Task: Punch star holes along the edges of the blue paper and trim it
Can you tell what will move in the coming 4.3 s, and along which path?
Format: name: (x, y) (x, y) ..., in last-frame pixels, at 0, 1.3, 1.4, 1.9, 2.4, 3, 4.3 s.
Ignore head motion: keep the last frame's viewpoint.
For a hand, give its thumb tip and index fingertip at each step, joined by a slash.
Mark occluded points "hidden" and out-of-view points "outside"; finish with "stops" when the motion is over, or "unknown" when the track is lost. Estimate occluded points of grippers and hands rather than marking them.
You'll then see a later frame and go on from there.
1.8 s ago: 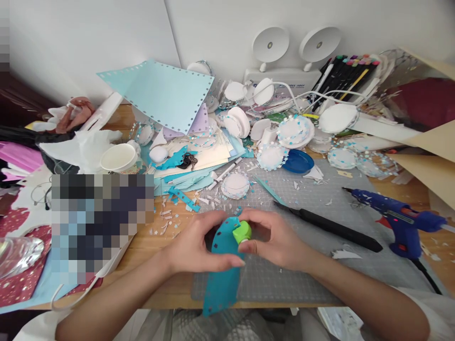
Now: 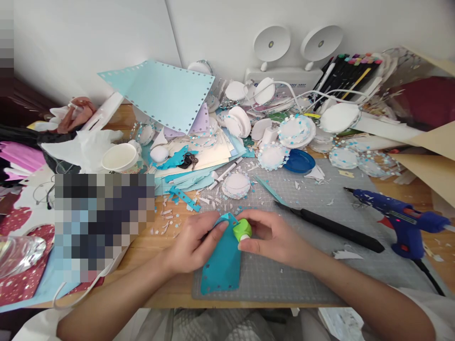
blue paper with star holes: (223, 260) (230, 273) (233, 272) (223, 235) (214, 239) (212, 242) (208, 242)
green star hole punch: (242, 230) (238, 238) (239, 233) (243, 229) (236, 228) (235, 231) (230, 239)
teal tweezers: (269, 190) (269, 190) (269, 190) (269, 190) (275, 192) (279, 195) (261, 231)
left hand: (225, 225)/(219, 240) (245, 259)/(229, 247) (245, 253)/(231, 241) (249, 249)/(240, 225) (241, 245)/(238, 217) (236, 247)/(239, 220) (222, 252)/(241, 231)
right hand: (237, 248)/(237, 230) (235, 247)/(234, 242) (235, 243)/(234, 237) (238, 234)/(233, 223) (269, 195)/(268, 190) (282, 196)/(280, 187) (273, 228)/(256, 234)

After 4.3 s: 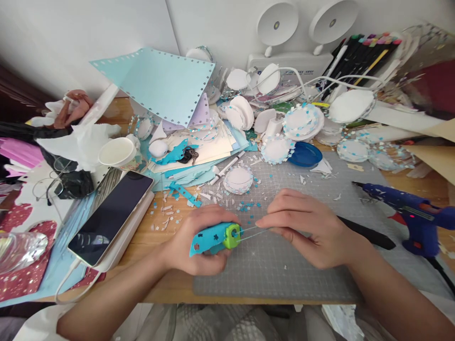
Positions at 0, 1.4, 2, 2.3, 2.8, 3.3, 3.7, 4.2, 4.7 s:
blue paper with star holes: (209, 240) (213, 230) (216, 228) (218, 233) (219, 239) (213, 246) (235, 256) (227, 246) (227, 239)
green star hole punch: (232, 236) (234, 232) (234, 232) (237, 236) (238, 241) (240, 246) (239, 225) stops
teal tweezers: (264, 228) (263, 222) (266, 206) (265, 233) (258, 235) (277, 201) (264, 229) (256, 213) (253, 212)
left hand: (223, 250)/(244, 228) (232, 247)/(243, 226) (235, 247)/(246, 229) (237, 251)/(247, 229) (237, 255)/(247, 238) (237, 264)/(257, 240) (242, 244)/(242, 221) (223, 208)/(205, 229) (227, 209)/(217, 224)
right hand: (277, 225)/(260, 231) (274, 214)/(263, 223) (271, 210)/(261, 205) (254, 237)/(248, 233) (255, 234)/(251, 239) (259, 198)/(259, 200) (247, 251)/(246, 221) (245, 220)/(246, 228) (241, 222)/(243, 229)

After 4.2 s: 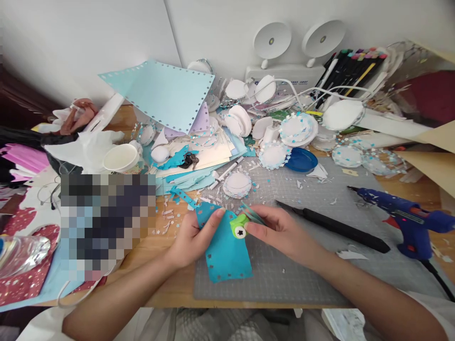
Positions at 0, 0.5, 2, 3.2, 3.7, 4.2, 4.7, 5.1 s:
blue paper with star holes: (226, 248) (226, 242) (224, 246) (228, 248) (224, 231) (226, 234) (225, 238) (226, 233)
green star hole punch: (239, 226) (237, 225) (240, 227) (243, 228) (243, 226) (243, 226) (243, 225) (249, 213)
teal tweezers: (253, 216) (251, 215) (286, 181) stops
left hand: (222, 211)/(205, 232) (226, 213)/(216, 227) (229, 219)/(229, 218) (227, 225)/(233, 221) (248, 251)/(246, 216) (244, 245)/(246, 217) (227, 215)/(240, 213) (220, 205)/(233, 210)
right hand: (243, 223)/(244, 231) (239, 225)/(242, 232) (236, 244)/(234, 220) (237, 248)/(239, 227) (235, 241)/(233, 225) (234, 238)/(232, 226) (238, 242)/(232, 216) (246, 219)/(241, 212)

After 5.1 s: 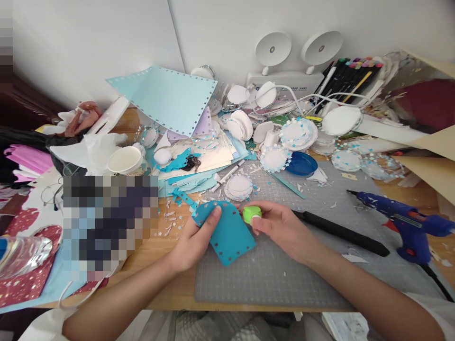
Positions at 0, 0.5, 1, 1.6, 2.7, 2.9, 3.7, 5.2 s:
blue paper with star holes: (229, 235) (229, 248) (229, 256) (229, 259) (221, 244) (221, 238) (225, 241) (225, 238)
green star hole punch: (252, 215) (263, 221) (265, 225) (271, 226) (250, 231) (248, 232) stops
left hand: (223, 207)/(236, 212) (229, 212)/(234, 217) (241, 233)/(240, 219) (240, 233)/(235, 227) (237, 237)/(234, 229) (234, 231)/(231, 226) (236, 223)/(228, 222) (251, 252)/(250, 212)
right hand: (249, 221)/(243, 214) (248, 228)/(242, 223) (248, 232)/(250, 234) (256, 225)/(256, 227) (239, 250)/(239, 226) (239, 251)/(236, 228) (238, 250)/(239, 224) (237, 239)/(237, 231)

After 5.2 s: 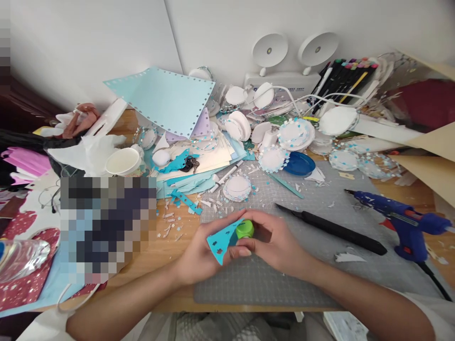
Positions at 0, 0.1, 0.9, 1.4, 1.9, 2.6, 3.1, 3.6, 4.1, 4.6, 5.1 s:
blue paper with star holes: (223, 239) (223, 238) (224, 242) (221, 229) (216, 236) (212, 239) (218, 233) (225, 233) (227, 240) (227, 246) (226, 248)
green star hole punch: (245, 230) (245, 230) (244, 232) (243, 231) (246, 231) (242, 238) (248, 225) (261, 217) (267, 226) stops
left hand: (250, 252)/(249, 213) (249, 250)/(248, 215) (221, 210)/(231, 214) (217, 207)/(231, 208) (239, 238)/(247, 210) (243, 255)/(248, 219) (231, 215)/(240, 208) (232, 220)/(230, 205) (236, 228)/(235, 223) (236, 231)/(230, 223) (236, 231)/(229, 223)
right hand: (236, 240)/(236, 231) (235, 239)/(235, 232) (235, 245)/(233, 228) (233, 246)/(233, 228) (236, 242)/(237, 231) (237, 243)/(239, 239) (240, 236)/(240, 222) (248, 221)/(243, 222) (249, 228)/(251, 234) (247, 227)/(243, 227) (247, 228)/(245, 230)

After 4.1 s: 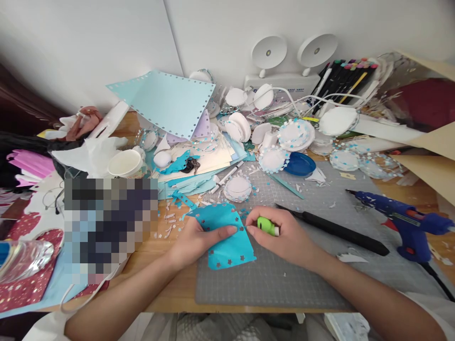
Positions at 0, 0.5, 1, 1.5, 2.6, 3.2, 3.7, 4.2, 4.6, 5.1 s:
blue paper with star holes: (227, 241) (228, 246) (227, 248) (227, 246) (217, 219) (214, 226) (214, 226) (216, 225) (218, 231) (220, 223)
green star hole punch: (267, 226) (267, 227) (267, 226) (272, 222) (253, 219) (251, 221) (250, 221) (244, 225) (243, 226) (247, 228)
left hand: (237, 229)/(236, 223) (236, 231)/(230, 224) (237, 232)/(229, 223) (236, 229)/(233, 225) (226, 217)/(223, 226) (230, 220)/(228, 225) (230, 223)/(229, 223) (230, 218)/(227, 222) (234, 228)/(231, 221) (236, 228)/(234, 219)
right hand: (250, 229)/(251, 234) (247, 227)/(243, 228) (248, 229)/(245, 230) (254, 217)/(254, 221) (242, 236)/(246, 218) (239, 234)/(245, 219) (237, 237)/(240, 218) (239, 238)/(237, 219) (237, 243)/(234, 223) (240, 242)/(240, 228)

